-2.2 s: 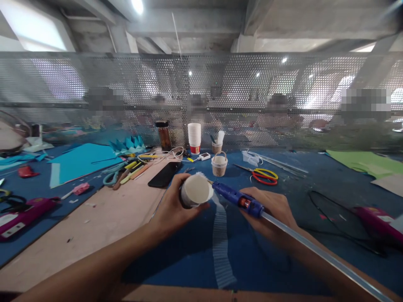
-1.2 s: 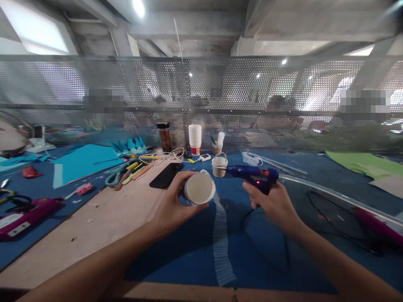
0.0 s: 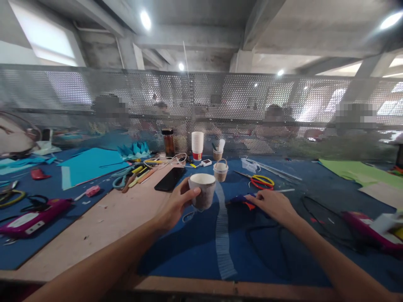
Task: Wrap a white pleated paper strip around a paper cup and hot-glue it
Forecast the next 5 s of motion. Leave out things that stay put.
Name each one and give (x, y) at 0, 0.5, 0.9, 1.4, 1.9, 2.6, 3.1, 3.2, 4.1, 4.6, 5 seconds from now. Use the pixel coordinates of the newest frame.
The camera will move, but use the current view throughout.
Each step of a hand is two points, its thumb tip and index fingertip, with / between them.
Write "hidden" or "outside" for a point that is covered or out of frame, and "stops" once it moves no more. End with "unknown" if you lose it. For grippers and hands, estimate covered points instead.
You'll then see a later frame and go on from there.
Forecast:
paper cup: (202, 190) (208, 197) (212, 197) (216, 194) (210, 194) (208, 195) (209, 198) (210, 198) (207, 195) stops
blue hot glue gun: (244, 200) (255, 202) (272, 206) stops
white pleated paper strip: (207, 187) (212, 194) (216, 196) (221, 196) (220, 197) (218, 195) (219, 196) (219, 196) (216, 199) (215, 203) (212, 207)
left hand: (200, 189)/(203, 179) (203, 192)/(212, 187) (205, 189)/(206, 183) (216, 204)/(213, 185) (214, 198)/(210, 185) (212, 198)/(211, 187) (211, 198)/(213, 186) (210, 198)/(212, 187) stops
right hand: (248, 195)/(259, 206) (216, 202)/(219, 177) (217, 203)/(222, 177) (217, 201)/(226, 177) (217, 207)/(223, 180) (228, 193)/(228, 196) (230, 191)/(230, 195) (229, 191)/(229, 196) (223, 205)/(224, 205) (219, 215)/(219, 214) (219, 221)/(215, 216)

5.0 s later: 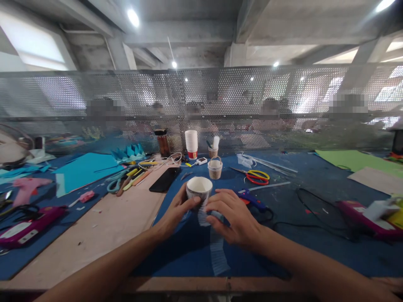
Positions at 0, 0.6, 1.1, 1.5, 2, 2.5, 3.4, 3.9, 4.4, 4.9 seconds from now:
paper cup: (199, 192) (191, 189) stops
blue hot glue gun: (251, 199) (251, 199) (251, 199) (240, 196) (246, 174) (239, 175) (240, 188) (239, 191) stops
white pleated paper strip: (203, 206) (202, 189) (201, 190) (201, 194) (198, 193) (200, 197) stops
left hand: (199, 196)/(201, 185) (192, 188)/(193, 175) (192, 190)/(194, 176) (193, 194)/(191, 177) (193, 194)/(185, 174) (199, 198)/(185, 175) stops
right hand: (208, 219)/(204, 215) (230, 181)/(228, 184) (236, 173)/(233, 175) (246, 199)/(254, 200) (248, 177)/(252, 179) (235, 184)/(241, 189) (230, 196)/(233, 201) (230, 199)/(232, 198) stops

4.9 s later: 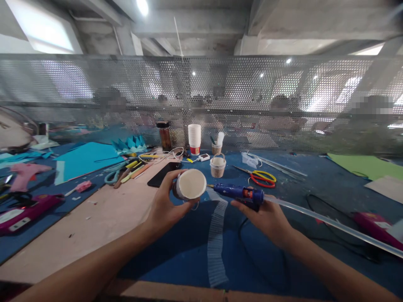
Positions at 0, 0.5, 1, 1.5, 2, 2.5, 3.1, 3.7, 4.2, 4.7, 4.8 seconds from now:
paper cup: (191, 185) (191, 186) (192, 187) (194, 188) (195, 190) (197, 191) (198, 193) (195, 189) stops
white pleated paper strip: (200, 196) (200, 197) (202, 198) (203, 199) (205, 200) (206, 202) (207, 204) (205, 199) (203, 196) (202, 193) (202, 193)
left hand: (197, 196)/(186, 172) (197, 196)/(187, 172) (198, 199)/(188, 174) (199, 200)/(190, 175) (200, 202)/(192, 176) (201, 203)/(194, 178) (201, 205)/(196, 180) (201, 203)/(192, 174) (196, 203)/(194, 175) (194, 198)/(198, 175) (194, 197)/(198, 175)

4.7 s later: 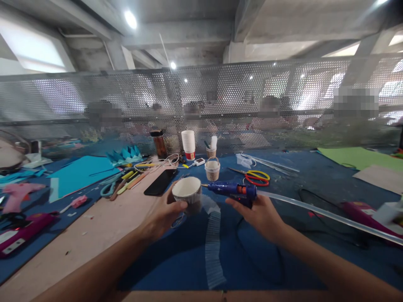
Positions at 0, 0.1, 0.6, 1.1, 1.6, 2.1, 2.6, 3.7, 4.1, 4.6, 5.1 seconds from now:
blue hot glue gun: (236, 191) (235, 192) (232, 196) (232, 197) (232, 196) (233, 195) (234, 193) (232, 199) (232, 200) (231, 202) (230, 202)
left hand: (188, 203)/(192, 180) (188, 202)/(192, 180) (187, 199)/(194, 181) (186, 199)/(195, 181) (183, 200)/(196, 184) (181, 201)/(197, 186) (180, 202)/(198, 187) (181, 202)/(196, 184) stops
right hand: (228, 199)/(229, 196) (228, 200)/(227, 197) (226, 204)/(229, 202) (227, 204)/(235, 206) (228, 203)/(235, 204) (228, 201)/(234, 202) (229, 201)/(229, 197) (226, 207)/(236, 211) (226, 209)/(235, 212) stops

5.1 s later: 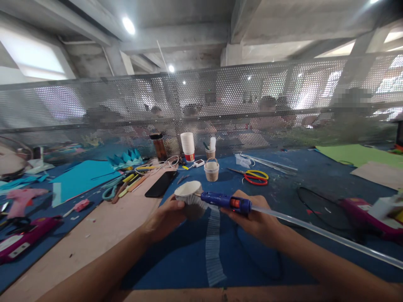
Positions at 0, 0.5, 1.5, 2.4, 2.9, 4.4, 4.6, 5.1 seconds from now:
blue hot glue gun: (228, 201) (228, 202) (239, 171) (251, 201) stops
left hand: (184, 202)/(196, 184) (184, 202)/(195, 185) (179, 198)/(192, 181) (182, 197)/(191, 181) (185, 193)/(195, 185) (189, 204)/(198, 190) (189, 206)/(199, 191) (188, 208)/(201, 195)
right hand: (224, 210)/(234, 212) (225, 210)/(236, 213) (238, 179)/(242, 187) (217, 188)/(214, 187) (202, 200)/(205, 202) (213, 193)/(219, 198) stops

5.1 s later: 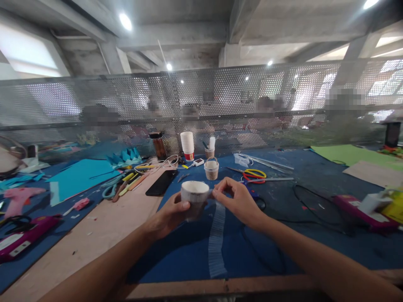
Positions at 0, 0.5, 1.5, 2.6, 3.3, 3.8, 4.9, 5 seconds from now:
paper cup: (195, 200) (196, 202) (198, 200) (196, 203) (192, 207) (196, 211) (193, 198) (193, 197)
blue hot glue gun: (253, 194) (253, 194) (253, 194) (253, 194) (253, 194) (253, 194) (235, 165) (234, 172)
white pleated paper strip: (203, 196) (204, 198) (205, 194) (204, 197) (201, 202) (203, 212) (200, 202) (200, 201)
left hand: (191, 205)/(202, 192) (191, 206)/(203, 194) (195, 202)/(203, 187) (194, 204)/(202, 192) (189, 208)/(202, 195) (191, 217)/(202, 196) (197, 206)/(193, 190) (197, 205)/(192, 189)
right hand: (214, 191)/(220, 195) (213, 192)/(219, 197) (212, 189)/(220, 194) (209, 191)/(211, 196) (202, 201)/(206, 206) (242, 177)/(243, 179) (237, 173)/(241, 181) (233, 183)/(238, 189)

